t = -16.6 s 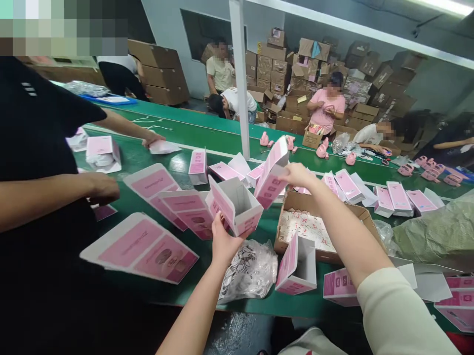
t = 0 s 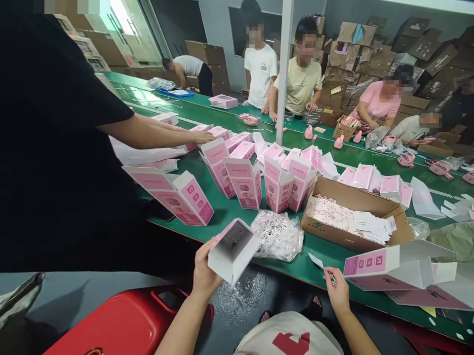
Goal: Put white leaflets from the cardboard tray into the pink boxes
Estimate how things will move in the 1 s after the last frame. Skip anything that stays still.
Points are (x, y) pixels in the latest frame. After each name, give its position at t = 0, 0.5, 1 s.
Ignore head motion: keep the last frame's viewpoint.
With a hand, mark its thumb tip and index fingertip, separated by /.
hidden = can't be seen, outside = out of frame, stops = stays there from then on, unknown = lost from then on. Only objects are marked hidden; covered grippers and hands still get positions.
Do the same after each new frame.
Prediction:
open pink box: hidden (230, 197) (276, 197)
white leaflet: (316, 261) (318, 266) (414, 320)
right hand: (326, 270)/(323, 271) (326, 279)/(322, 279) (436, 335)/(423, 333)

